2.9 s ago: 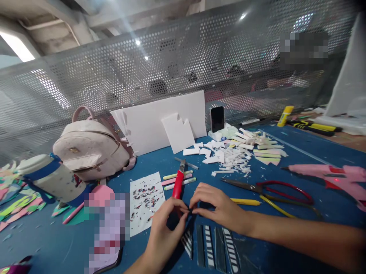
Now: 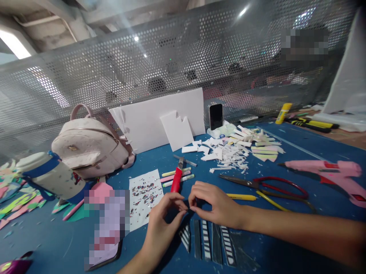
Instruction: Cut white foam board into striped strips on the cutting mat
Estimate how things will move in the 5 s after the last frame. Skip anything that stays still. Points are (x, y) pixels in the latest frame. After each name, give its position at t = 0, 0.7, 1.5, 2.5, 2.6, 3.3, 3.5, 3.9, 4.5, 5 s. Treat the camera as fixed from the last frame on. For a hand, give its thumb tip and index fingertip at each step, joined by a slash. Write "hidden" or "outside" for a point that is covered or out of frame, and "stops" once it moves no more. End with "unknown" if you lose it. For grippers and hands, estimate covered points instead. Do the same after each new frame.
left hand: (183, 209)/(182, 200) (185, 211)/(184, 203) (187, 212)/(189, 207) (195, 218)/(198, 222) (195, 218)/(197, 221) (190, 211)/(194, 213) (186, 207)/(190, 209) (196, 219)/(195, 217) (188, 213)/(191, 217) (181, 206)/(182, 204)
right hand: (193, 207)/(194, 209) (193, 211)/(192, 213) (193, 197)/(190, 202) (194, 197)/(194, 199) (194, 197)/(194, 200) (191, 203)/(190, 207) (191, 201)/(191, 205) (192, 200)/(191, 203) (194, 197)/(196, 201) (196, 203)/(197, 207)

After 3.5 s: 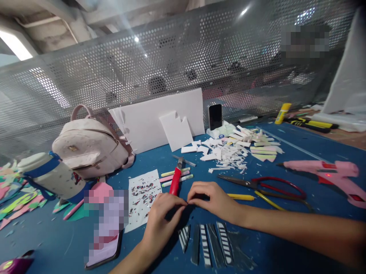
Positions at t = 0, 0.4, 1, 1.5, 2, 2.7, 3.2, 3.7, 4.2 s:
thin dark strip: (188, 204) (189, 205) (190, 203) (186, 203) (186, 204) (186, 204) (186, 204) (186, 206) (186, 211)
left hand: (185, 207)/(188, 209) (195, 219)/(193, 216) (186, 212)/(189, 217) (180, 206)/(180, 204) (180, 206)/(180, 204) (179, 205)/(180, 204) (179, 205)/(179, 204) (181, 207)/(182, 208) (184, 209)/(183, 210)
right hand: (189, 200)/(190, 204) (190, 200)/(189, 203) (192, 197)/(194, 201) (194, 203)/(195, 206) (194, 202)/(194, 206) (194, 203)/(194, 206) (194, 202)/(194, 206) (193, 204)/(193, 207) (190, 212)/(187, 212)

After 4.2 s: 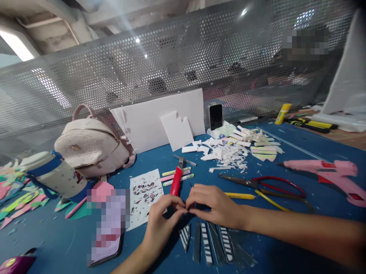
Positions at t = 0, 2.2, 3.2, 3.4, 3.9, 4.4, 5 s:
thin dark strip: (187, 210) hidden (187, 200) stops
left hand: (185, 208)/(184, 209) (180, 205)/(182, 202) (136, 193)/(137, 195) (131, 199)/(135, 203) (134, 199)/(136, 204) (134, 201)/(135, 205) (163, 201)/(160, 203)
right hand: (191, 211)/(189, 211) (141, 273)/(135, 263) (186, 198)/(187, 199) stops

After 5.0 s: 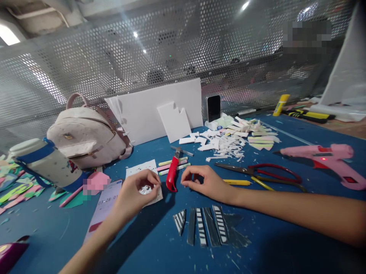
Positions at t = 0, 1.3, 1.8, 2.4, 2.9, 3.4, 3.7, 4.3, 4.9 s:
thin dark strip: (182, 184) (179, 193) (179, 192) (179, 192) (179, 192) (179, 193) (179, 193) (180, 194) (181, 198)
left hand: (158, 186)/(155, 188) (173, 197)/(173, 200) (173, 197)/(173, 196) (174, 197)/(174, 191) (173, 197)/(174, 192) (173, 198)/(174, 193) (173, 197)/(176, 196) (173, 196)/(177, 197) (179, 196)/(180, 204)
right hand: (182, 183)/(183, 185) (187, 189)/(188, 192) (187, 189)/(189, 193) (186, 189)/(188, 192) (187, 189)/(188, 192) (186, 189)/(188, 192) (186, 190)/(187, 192) (186, 193)/(186, 195) (183, 199)/(182, 198)

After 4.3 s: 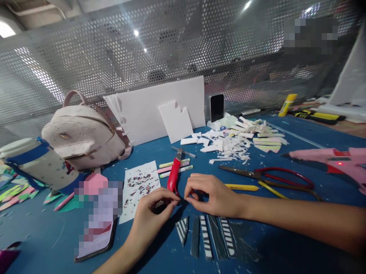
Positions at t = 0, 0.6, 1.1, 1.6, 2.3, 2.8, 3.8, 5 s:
left hand: (175, 202)/(180, 203) (182, 202)/(182, 211) (186, 227)/(192, 234) (176, 202)/(179, 210) (177, 210)/(174, 211) (175, 205)/(173, 209) (177, 207)/(175, 203) (182, 214)/(182, 210)
right hand: (189, 199)/(189, 201) (186, 206)/(186, 205) (191, 185)/(189, 186) (193, 182)/(185, 180) (185, 197)/(186, 199) (187, 197)/(187, 199) (193, 206)/(195, 208) (191, 211)/(194, 214)

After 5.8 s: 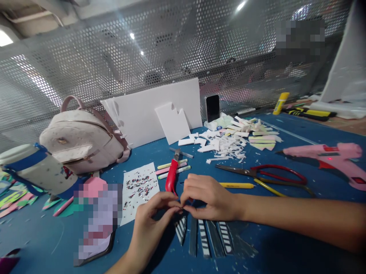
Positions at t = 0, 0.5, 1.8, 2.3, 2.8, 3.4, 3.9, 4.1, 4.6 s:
left hand: (178, 206)/(178, 202) (178, 208)/(180, 205) (190, 250)/(202, 252) (175, 208)/(179, 209) (139, 203)/(140, 206) (153, 195)/(156, 196) (174, 204)/(175, 206) stops
right hand: (186, 204)/(184, 205) (187, 197)/(186, 199) (188, 182)/(186, 183) (184, 206)/(183, 206) (182, 204)/(183, 206) (184, 199)/(184, 201) stops

